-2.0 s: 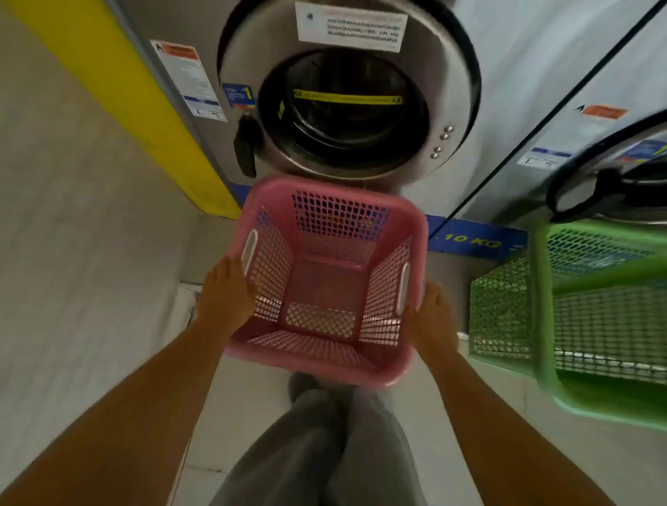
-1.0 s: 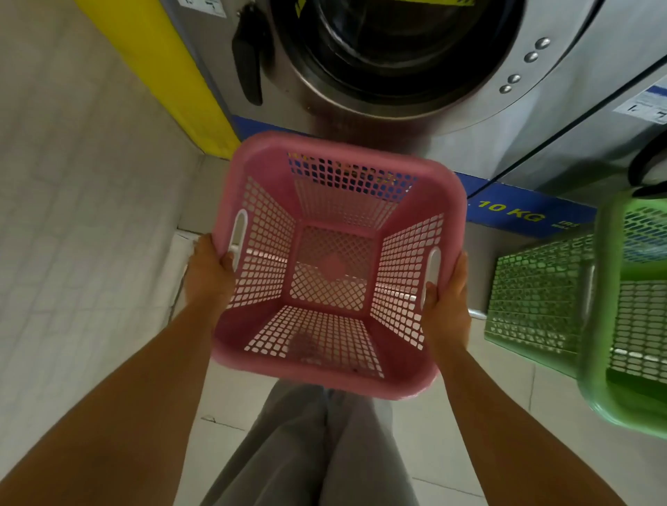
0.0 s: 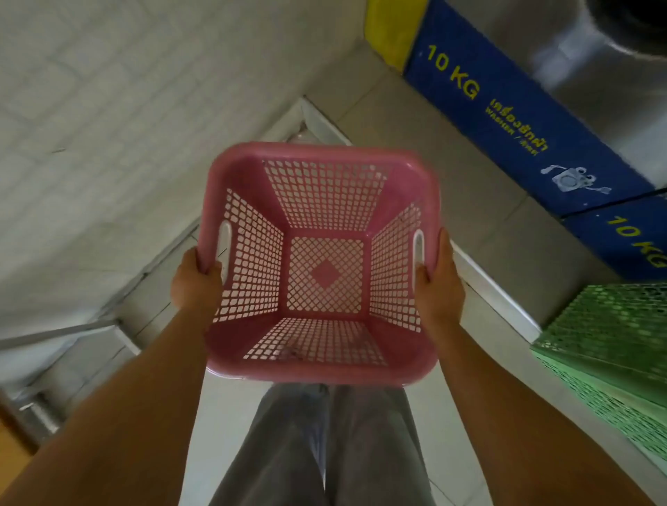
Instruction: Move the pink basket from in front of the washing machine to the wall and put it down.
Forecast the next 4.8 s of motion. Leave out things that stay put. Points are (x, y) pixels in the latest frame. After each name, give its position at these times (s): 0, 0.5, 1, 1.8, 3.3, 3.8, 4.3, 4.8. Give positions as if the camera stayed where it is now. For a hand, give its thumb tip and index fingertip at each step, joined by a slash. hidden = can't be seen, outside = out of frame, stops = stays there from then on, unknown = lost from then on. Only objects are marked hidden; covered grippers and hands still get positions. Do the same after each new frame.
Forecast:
pink laundry basket: (324, 268) (285, 278) (281, 276) (227, 251) stops
green laundry basket: (615, 355) (615, 355) (615, 355) (615, 355) (611, 350) (610, 358) (527, 365) (449, 378)
left hand: (216, 263)/(211, 254) (166, 297)/(156, 286) (180, 311)/(154, 291) (442, 435)/(419, 392) outside outside (571, 407)/(550, 377) (415, 433)/(403, 397)
right hand: (419, 257)/(448, 227) (340, 276)/(361, 248) (329, 302)/(346, 275) outside/(665, 498) outside outside outside (655, 501)/outside

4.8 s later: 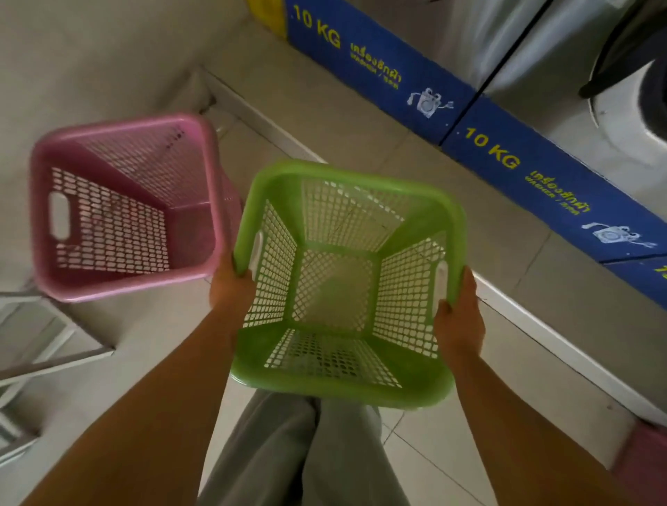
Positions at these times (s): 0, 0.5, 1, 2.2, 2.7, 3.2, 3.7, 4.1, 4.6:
pink laundry basket: (133, 209) (133, 209) (133, 209) (203, 216) (215, 236) (216, 248) (186, 280) (167, 334) (153, 395)
green laundry basket: (342, 285) (338, 287) (343, 288) (354, 270) stops
left hand: (244, 273)/(237, 250) (254, 295)/(249, 277) (274, 307)/(249, 287) (42, 254)/(28, 248) (54, 219)/(30, 213) (38, 236)/(27, 231) outside outside outside
right hand: (448, 303)/(473, 269) (423, 295)/(440, 264) (398, 309)/(416, 279) (186, 226)/(207, 201) (199, 191)/(215, 163) (196, 193)/(212, 166) (129, 275)/(150, 237) (49, 374)/(45, 317) outside

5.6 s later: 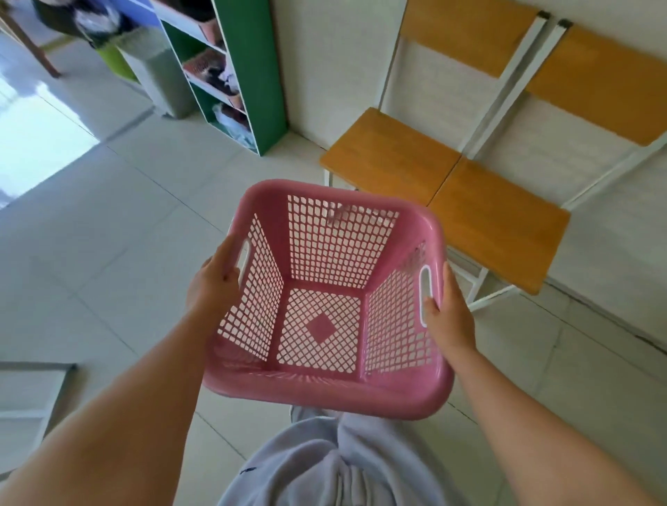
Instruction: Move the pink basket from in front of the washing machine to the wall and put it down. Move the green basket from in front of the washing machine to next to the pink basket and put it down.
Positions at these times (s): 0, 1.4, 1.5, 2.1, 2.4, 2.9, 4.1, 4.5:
pink laundry basket: (327, 305) (249, 83) (256, 80) (282, 84) (287, 93) (294, 100) (284, 74) (284, 74)
left hand: (234, 269)/(233, 231) (198, 54)/(204, 35) (205, 52)/(212, 35) (243, 62)/(251, 49) (252, 71)/(260, 61) (259, 81)/(266, 69) (266, 50)/(272, 55) (302, 74)/(313, 81)
right hand: (429, 293)/(450, 260) (313, 88)/(330, 71) (316, 86)/(333, 70) (322, 102)/(341, 91) (324, 114)/(342, 104) (329, 121)/(344, 111) (297, 93)/(318, 101) (300, 152)/(322, 168)

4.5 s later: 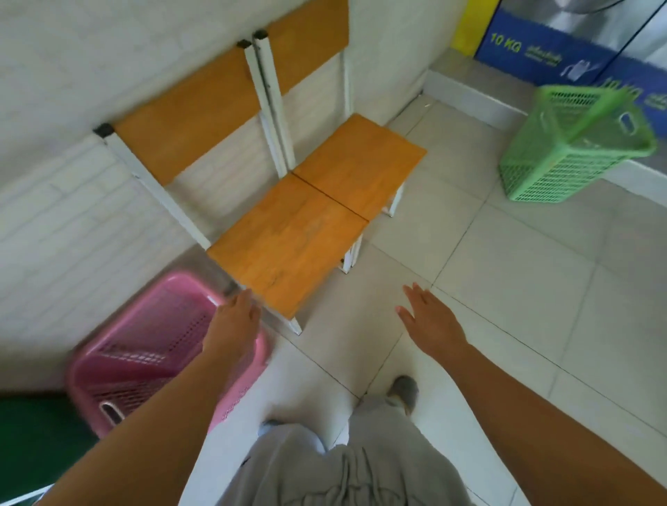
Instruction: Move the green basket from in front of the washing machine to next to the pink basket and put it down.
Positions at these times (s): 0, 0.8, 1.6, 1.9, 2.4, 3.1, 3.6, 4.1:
green laundry basket: (568, 144) (568, 144) (568, 144) (568, 144) (568, 144) (567, 145) (565, 148) (584, 114)
left hand: (254, 308)/(252, 297) (490, 208)/(473, 208) (595, 111)/(582, 112) (617, 91)/(603, 91) (606, 73)/(590, 72) (569, 104)/(552, 100) (559, 113)/(547, 102) (593, 62)/(583, 43)
right hand: (400, 306)/(407, 284) (602, 254)/(603, 249) outside outside outside (641, 113)/(648, 105) (641, 112)/(650, 99) outside

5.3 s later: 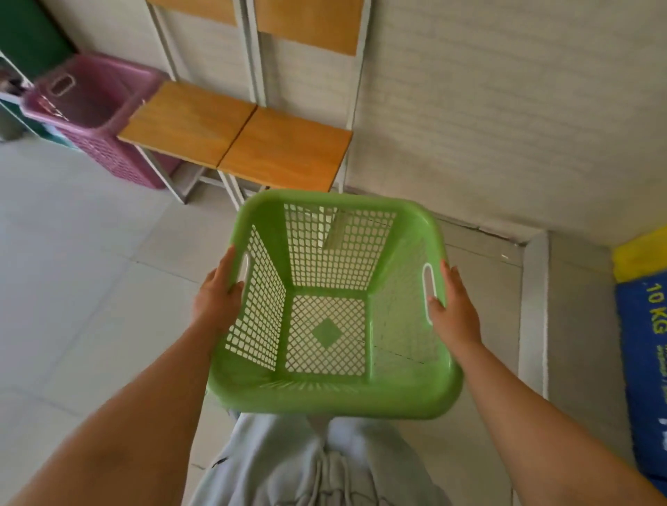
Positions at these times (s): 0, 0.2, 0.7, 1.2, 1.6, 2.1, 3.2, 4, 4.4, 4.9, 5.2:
green laundry basket: (333, 308) (266, 301) (111, 271) (4, 190) outside outside (28, 25) (76, 74) (62, 63) stops
left hand: (242, 282)/(234, 244) (160, 286)/(146, 249) outside outside outside outside outside (27, 72)/(42, 56) (35, 62)/(35, 43) (9, 24)/(23, 22) (15, 19)/(36, 20)
right hand: (433, 294)/(446, 257) (357, 272)/(366, 235) (192, 218)/(191, 184) (75, 132)/(64, 98) outside outside (74, 31)/(86, 14) (109, 93)/(122, 76) (85, 79)/(105, 75) (44, 49)/(71, 53) (29, 58)/(58, 64)

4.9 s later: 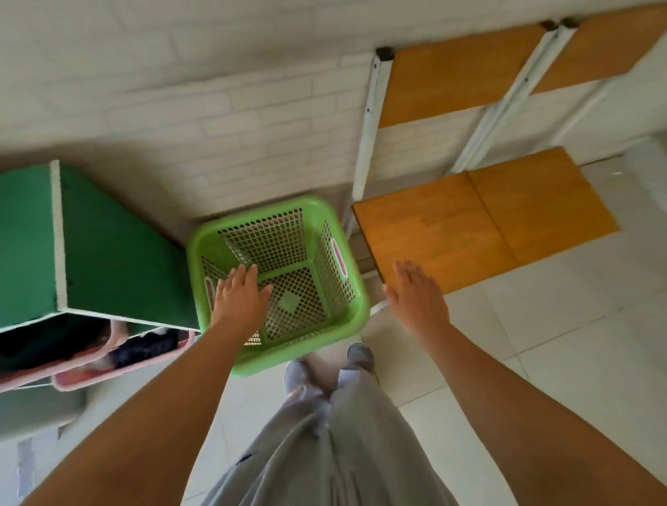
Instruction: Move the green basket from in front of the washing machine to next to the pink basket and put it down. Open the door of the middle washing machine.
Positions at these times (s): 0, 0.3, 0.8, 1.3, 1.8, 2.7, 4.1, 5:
left hand: (268, 282)/(251, 261) (343, 274)/(330, 251) (528, 301)/(513, 276) outside outside outside outside outside
right hand: (387, 284)/(398, 262) (476, 317)/(492, 295) (654, 388)/(660, 374) outside outside outside outside outside

